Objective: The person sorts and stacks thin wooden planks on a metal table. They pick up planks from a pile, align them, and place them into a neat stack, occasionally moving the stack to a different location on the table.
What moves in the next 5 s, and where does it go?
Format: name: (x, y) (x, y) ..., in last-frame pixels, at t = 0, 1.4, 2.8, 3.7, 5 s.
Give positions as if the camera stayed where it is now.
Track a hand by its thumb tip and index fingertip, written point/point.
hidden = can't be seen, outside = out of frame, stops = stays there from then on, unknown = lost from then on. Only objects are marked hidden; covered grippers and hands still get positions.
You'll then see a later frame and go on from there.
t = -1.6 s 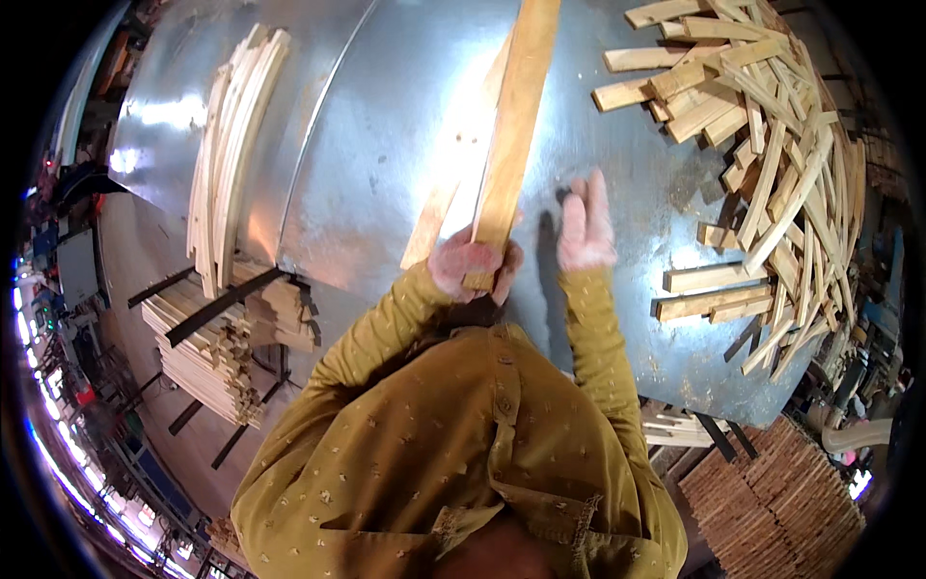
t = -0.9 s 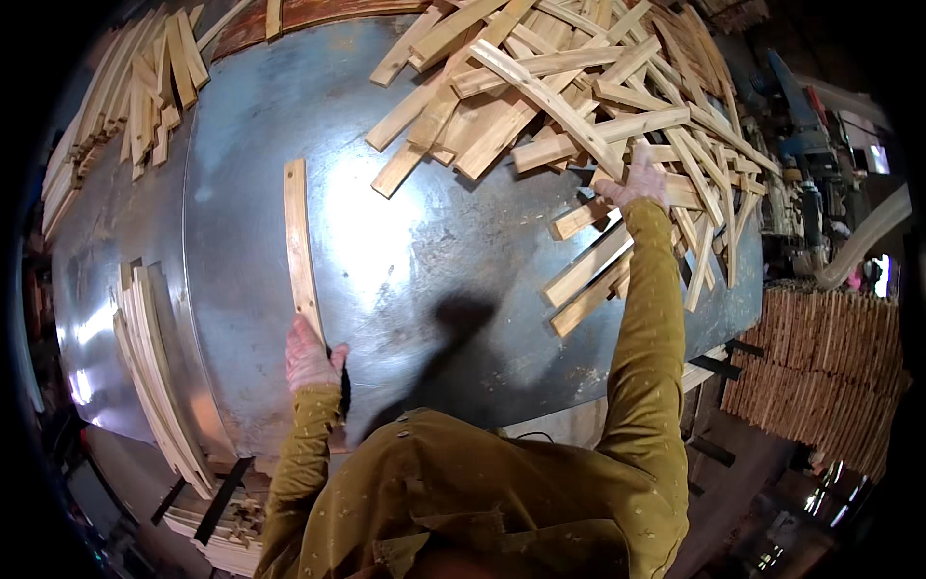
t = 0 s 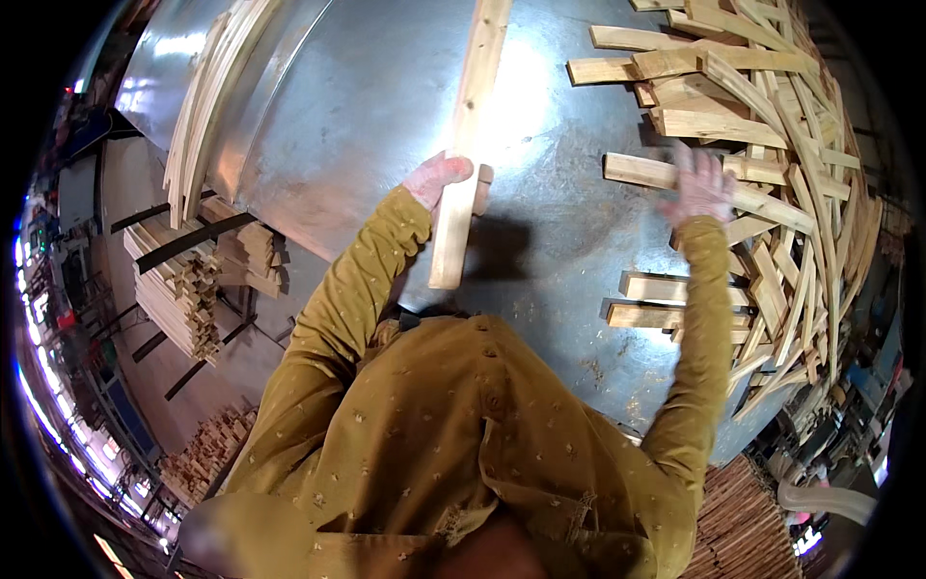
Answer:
thin wooden plank: (472, 138) (337, 119) (337, 119) hidden hidden
thin wooden plank: hidden (686, 47) (350, 155) hidden hidden
thin wooden plank: hidden hidden hidden (711, 203) (467, 175)
long wooden plank: hidden (809, 237) (809, 237) (814, 243) (564, 126)
stack of aligned wooden planks: hidden hidden (350, 141) (330, 166) (330, 166)
left hand: (467, 166)/(478, 158) (529, 210)/(524, 169) (323, 193)/(297, 173) (681, 265)/(677, 250) (464, 184)/(479, 187)
right hand: (661, 189)/(671, 145) (688, 80)/(695, 76) (334, 241)/(363, 199) (803, 239)/(822, 230) (522, 230)/(534, 203)

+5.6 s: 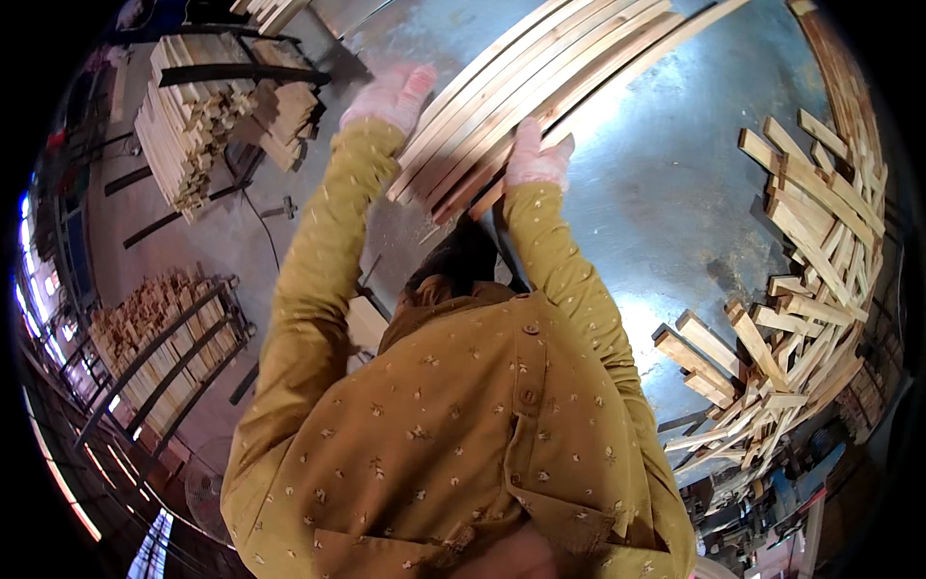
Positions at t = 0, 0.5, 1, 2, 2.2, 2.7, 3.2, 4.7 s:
long wooden plank: (593, 101) (582, 97) (573, 82) (573, 82) (573, 82) (573, 82) (573, 82) hidden
thin wooden plank: hidden hidden (827, 275) outside outside (433, 9) stops
thin wooden plank: hidden hidden hidden hidden (765, 289) (686, 207) (630, 165) hidden
thin wooden plank: hidden hidden hidden hidden hidden (758, 325) (734, 301) (744, 248)
stack of aligned wooden planks: (514, 87) (542, 76) stops
left hand: (452, 86)/(437, 85) (459, 95)/(440, 73) (656, 236)/(670, 182) (420, 23)/(398, 13) (527, 41)/(516, 12) (682, 221)/(675, 226) (620, 193)/(607, 161) (723, 277)/(718, 253)
right hand: (524, 129)/(575, 141) (499, 166)/(541, 141) (797, 220)/(791, 243) (763, 340)/(773, 332) (726, 318)/(738, 287) (726, 333)/(758, 303) (750, 277)/(741, 249) (775, 292)/(784, 297)

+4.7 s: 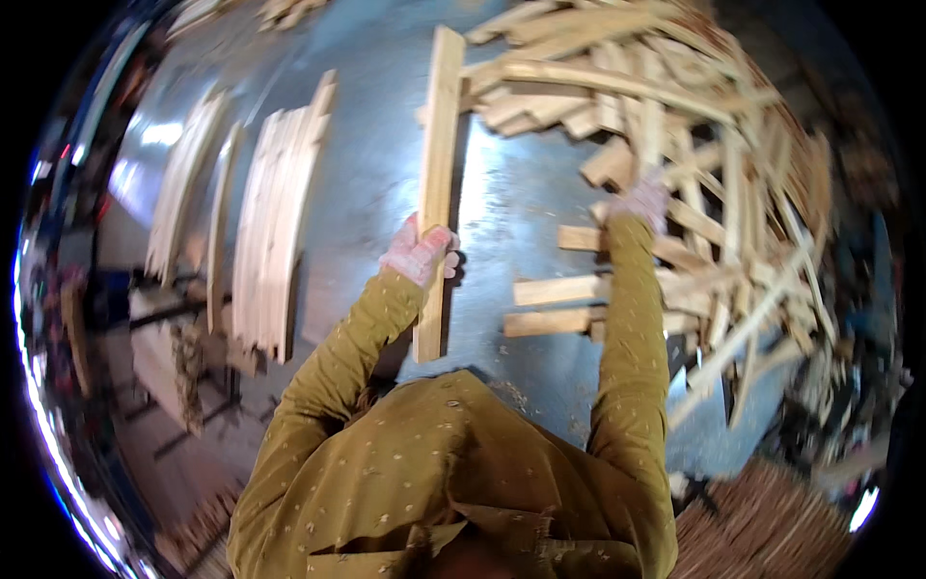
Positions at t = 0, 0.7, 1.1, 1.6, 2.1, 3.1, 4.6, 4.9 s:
thin wooden plank: (437, 191) (294, 236) hidden hidden hidden hidden hidden hidden
thin wooden plank: (651, 145) (477, 221) (430, 164) (428, 158) (320, 232) hidden hidden hidden
curved wooden plank: (622, 83) (525, 201) (534, 125) (292, 114) (283, 218) hidden hidden hidden
left hand: (442, 230)/(441, 217) (429, 233)/(432, 189) (372, 160)/(367, 126) (227, 128)/(261, 107) (193, 177)/(226, 172) (289, 269)/(254, 241) (231, 249)/(218, 232) (208, 237)/(193, 221)
right hand: (619, 176)/(636, 170) (506, 335)/(514, 294) (456, 295)/(465, 245) (422, 241)/(435, 193) (315, 273)/(336, 247) (336, 70)/(352, 53) (398, 163)/(416, 153) (395, 226)/(407, 217)

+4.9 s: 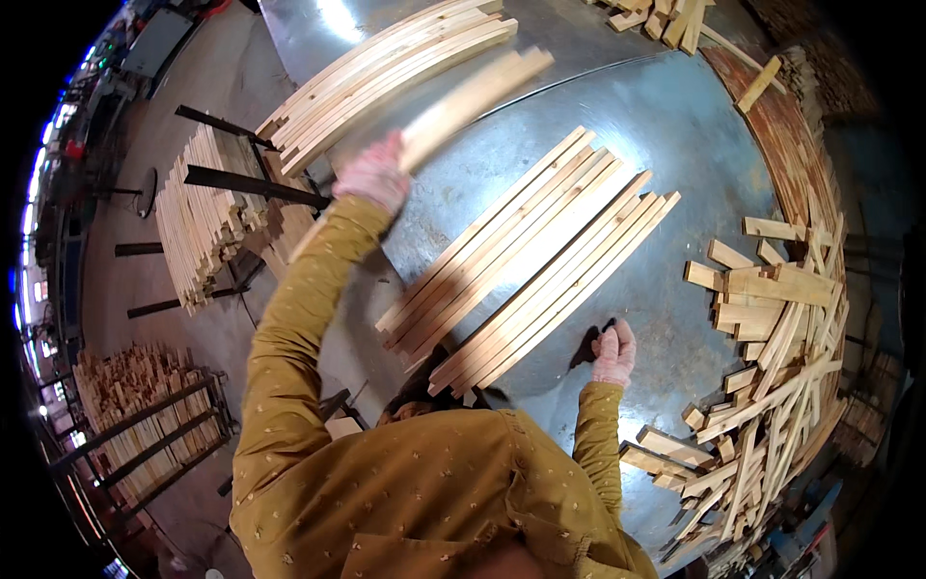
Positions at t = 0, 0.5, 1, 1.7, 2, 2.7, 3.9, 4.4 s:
thin wooden plank: (405, 149) (379, 58) hidden hidden hidden hidden hidden hidden
stack of aligned wooden planks: (518, 263) (535, 253) (638, 193) (536, 196) (453, 146) (391, 99) (382, 102) (386, 95)
left hand: (404, 170)/(390, 131) (398, 91)/(394, 61) (625, 126)/(636, 84) (471, 213)/(467, 179) (375, 165)/(362, 142) (325, 84)/(319, 60) (347, 76)/(339, 51) (369, 143)/(359, 98)
right hand: (611, 330)/(616, 322) (559, 295)/(580, 286) (714, 194)/(731, 194) (501, 258)/(560, 251) (415, 221)/(487, 212) (370, 157)/(418, 158) (445, 119)/(481, 122) (509, 15)/(535, 6)

